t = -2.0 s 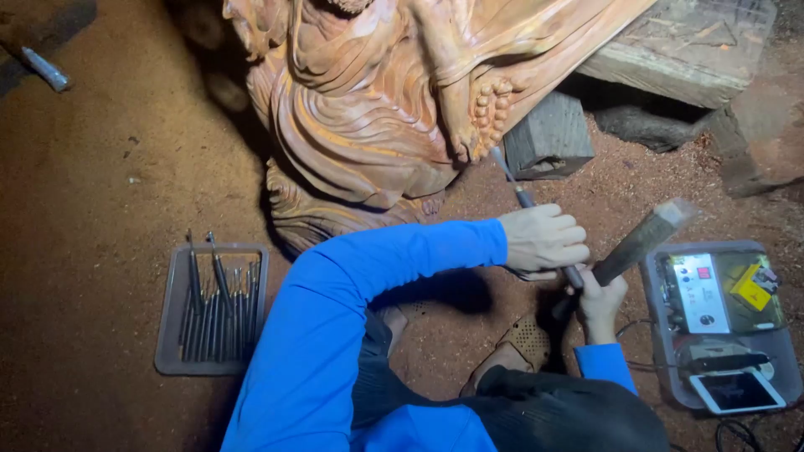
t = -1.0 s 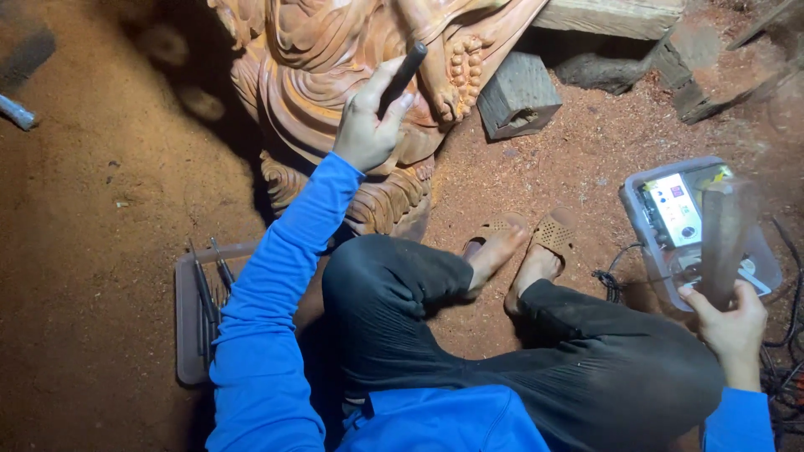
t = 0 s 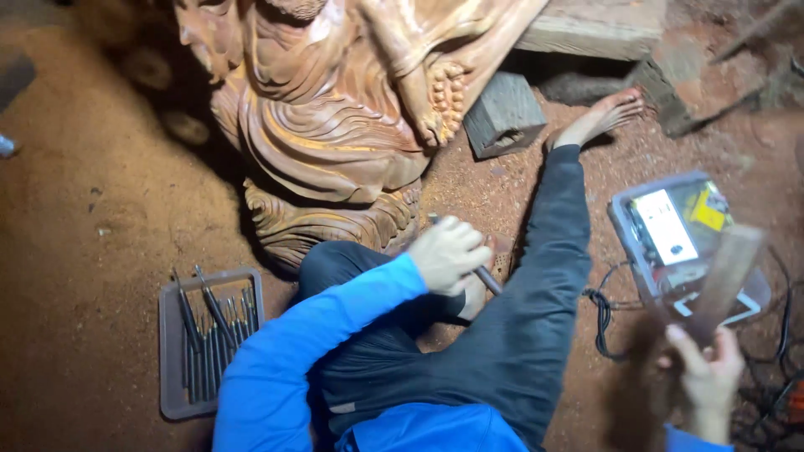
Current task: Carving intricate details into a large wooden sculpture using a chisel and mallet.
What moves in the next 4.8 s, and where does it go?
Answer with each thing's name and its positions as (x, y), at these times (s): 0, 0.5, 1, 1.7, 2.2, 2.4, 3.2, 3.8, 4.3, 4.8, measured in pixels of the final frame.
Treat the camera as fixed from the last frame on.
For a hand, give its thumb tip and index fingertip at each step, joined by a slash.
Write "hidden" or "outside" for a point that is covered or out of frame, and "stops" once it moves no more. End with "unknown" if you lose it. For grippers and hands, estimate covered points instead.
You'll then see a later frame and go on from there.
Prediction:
dark-handled carving chisel: (465, 255) (520, 156) (509, 142) (514, 130) (515, 130) (513, 124) (507, 132) (501, 127) (491, 122) (494, 120)
wooden club mallet: (716, 299) (584, 279) (558, 285) (598, 233) (613, 196) (621, 188) (606, 187) (622, 176) (583, 178) (585, 179)
left hand: (475, 270)/(488, 247) (544, 147)/(528, 152) (548, 133)/(534, 141) (549, 115)/(537, 125) (550, 114)/(541, 123) (548, 106)/(539, 118) (536, 110)/(520, 129) (526, 103)/(513, 122) (523, 101)/(508, 122) (529, 99)/(513, 124)
right hand: (677, 334)/(693, 326) (572, 314)/(578, 299) (549, 316)/(550, 313) (576, 257)/(575, 247) (579, 222)/(576, 213) (578, 213)/(578, 205) (554, 214)/(556, 218) (567, 206)/(568, 199) (557, 203)/(565, 196) (551, 201)/(560, 198)

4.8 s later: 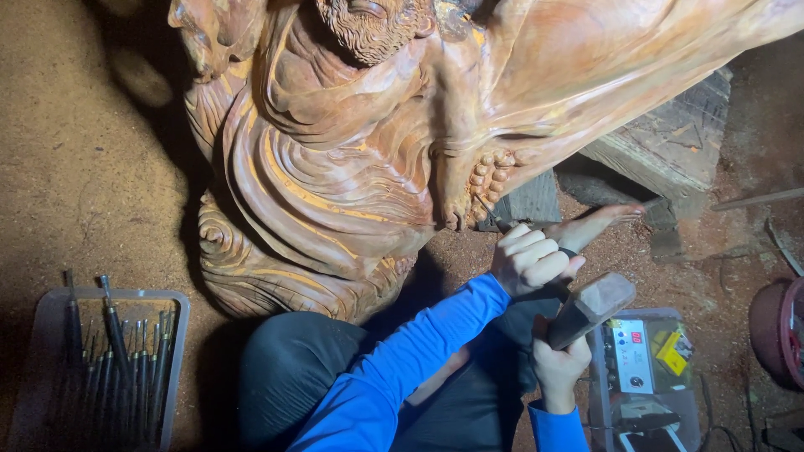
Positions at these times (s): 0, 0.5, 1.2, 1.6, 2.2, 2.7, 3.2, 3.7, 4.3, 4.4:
dark-handled carving chisel: (530, 251) (527, 252) (520, 257) (553, 352) (538, 272) (530, 281) (524, 248) (523, 241) (518, 239) (509, 231)
wooden club mallet: (580, 316) (576, 316) (570, 325) (538, 296) (513, 348) (518, 341) (523, 330) (573, 318) (585, 315) (562, 307)
left hand: (580, 252)/(550, 269) (575, 249)/(551, 269) (565, 257)/(545, 268) (605, 366)/(572, 364) (592, 300)/(554, 294) (580, 296)/(551, 297) (584, 269)/(549, 268) (584, 256)/(548, 260) (575, 247)/(539, 253) (569, 246)/(531, 254)
right hand: (539, 323)/(548, 324) (541, 323)/(551, 322) (536, 331)/(548, 324) (516, 360)/(523, 356) (495, 372)/(501, 369) (498, 365)/(503, 363) (502, 365)/(506, 363) (529, 330)/(539, 329) (538, 316)/(551, 320) (531, 320)/(541, 314)

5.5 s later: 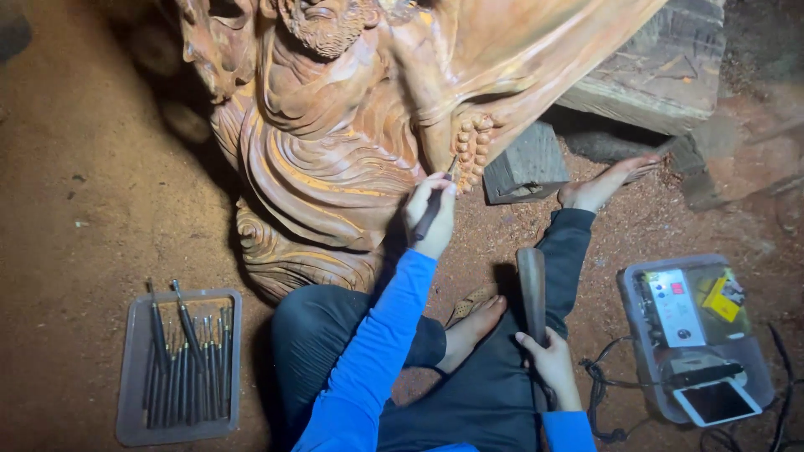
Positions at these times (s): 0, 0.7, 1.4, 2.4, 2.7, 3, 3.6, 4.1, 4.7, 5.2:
dark-handled carving chisel: (435, 203) (415, 173) (428, 177) (448, 176) (447, 175) (447, 171) (440, 172) (429, 186) (428, 184) (445, 188)
wooden club mallet: (534, 314) (559, 340) (545, 350) (443, 242) (443, 242) (437, 247) (434, 243) (432, 301) (428, 303) (432, 263)
left hand: (452, 191)/(448, 187) (430, 179)/(433, 161) (443, 176)/(445, 162) (456, 176)/(462, 163) (457, 176)/(462, 162) (458, 172)/(464, 159) (451, 176)/(452, 162) (450, 182)/(446, 171) (447, 179)/(444, 168) (460, 184)/(462, 171)
right hand: (522, 338)/(524, 338) (536, 363)/(544, 365) (529, 375)/(540, 385) (451, 288)/(471, 266) (450, 292)/(467, 271) (446, 300)/(463, 278) (440, 296)/(458, 278) (434, 345)/(448, 324) (433, 348)/(444, 327) (446, 311)/(456, 292)

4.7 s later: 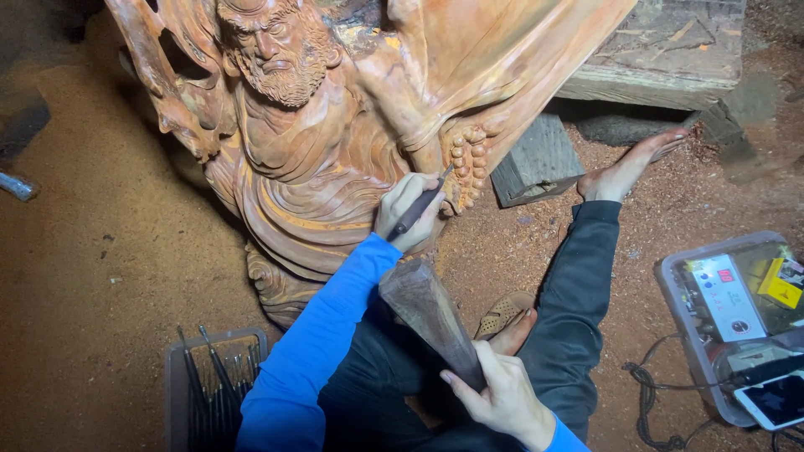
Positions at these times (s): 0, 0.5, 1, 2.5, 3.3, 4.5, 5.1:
dark-handled carving chisel: (421, 205) (438, 207) (438, 210) (435, 218) (443, 220) (445, 261) (544, 307)
wooden club mallet: (440, 329) (437, 288) (436, 281) (441, 339) (444, 318) (547, 345) (601, 340)
left hand: (440, 196)/(434, 186) (454, 200)/(451, 187) (451, 201)/(448, 192) (449, 206)/(453, 196) (454, 208)/(461, 190) (463, 250)/(473, 244) (546, 316)/(556, 299)
right hand: (451, 377)/(460, 353) (459, 337)/(466, 316) (463, 335)/(471, 311) (458, 383)/(463, 357) (476, 352)/(479, 330) (535, 387)/(553, 360) (588, 358)/(594, 360)

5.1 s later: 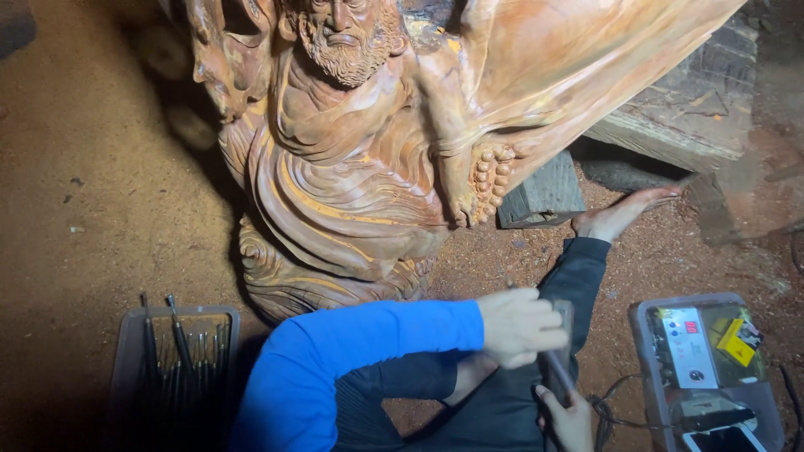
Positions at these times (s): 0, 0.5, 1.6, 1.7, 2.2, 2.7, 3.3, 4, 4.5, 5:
dark-handled carving chisel: (538, 342) (559, 238) (556, 216) (556, 211) (544, 212) (555, 237) (552, 239) (534, 219) (547, 223) (487, 386)
wooden club mallet: (555, 377) (551, 369) (629, 280) (668, 304) (614, 279) (631, 289) (646, 324) (605, 286) (612, 296) (550, 370)
left hand: (536, 350)/(552, 337) (594, 233)/(575, 237) (586, 215)/(574, 216) (577, 215)/(572, 214) (579, 207)/(564, 212) (584, 254)/(579, 242) (586, 233)/(568, 238) (563, 214)/(551, 220) (572, 215)/(563, 216) (476, 396)/(492, 375)
right hand: (542, 392)/(544, 394) (533, 395)/(535, 400) (587, 311)/(605, 302) (600, 309)/(603, 308) (582, 313)/(601, 302) (591, 316)/(610, 304) (591, 340)/(602, 339) (576, 308)/(598, 299) (574, 322)/(596, 310) (533, 376)/(534, 376)

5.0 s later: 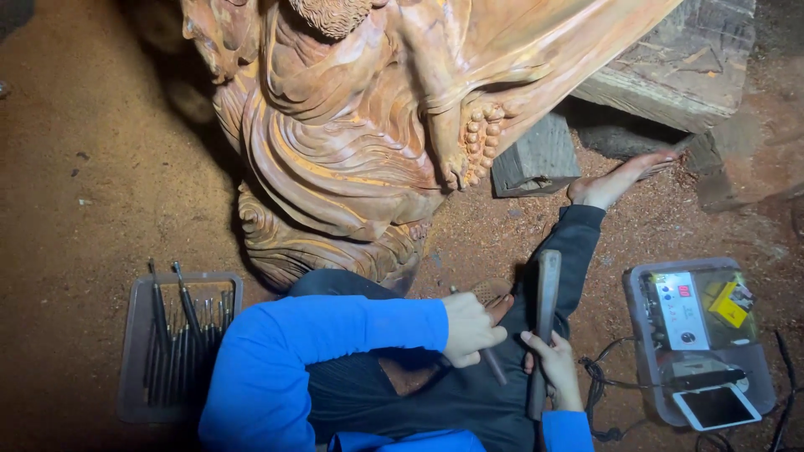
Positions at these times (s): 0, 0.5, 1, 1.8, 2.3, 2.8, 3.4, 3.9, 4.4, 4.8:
dark-handled carving chisel: (481, 342) (477, 324) (539, 194) (496, 176) (488, 170) (489, 174) (489, 177) (500, 194) (499, 183) (490, 187)
wooden club mallet: (544, 329) (561, 320) (627, 289) (607, 274) (604, 252) (570, 235) (565, 243) (588, 266) (581, 252) (573, 266)
left hand: (471, 351)/(486, 331) (469, 339)/(498, 331) (581, 191)/(564, 196) (523, 167)/(511, 180) (514, 159)/(504, 172) (513, 160)/(501, 173) (511, 161)/(498, 175) (534, 181)/(523, 198) (532, 172)/(518, 186) (519, 175)/(507, 187)
right hand: (528, 336)/(529, 336) (547, 321)/(544, 324) (575, 307)/(591, 299) (560, 289)/(572, 280) (561, 271)/(567, 261) (552, 275)/(564, 253) (550, 283)/(563, 263) (555, 293)/(564, 276) (554, 285)/(574, 262) (555, 290)/(573, 263)

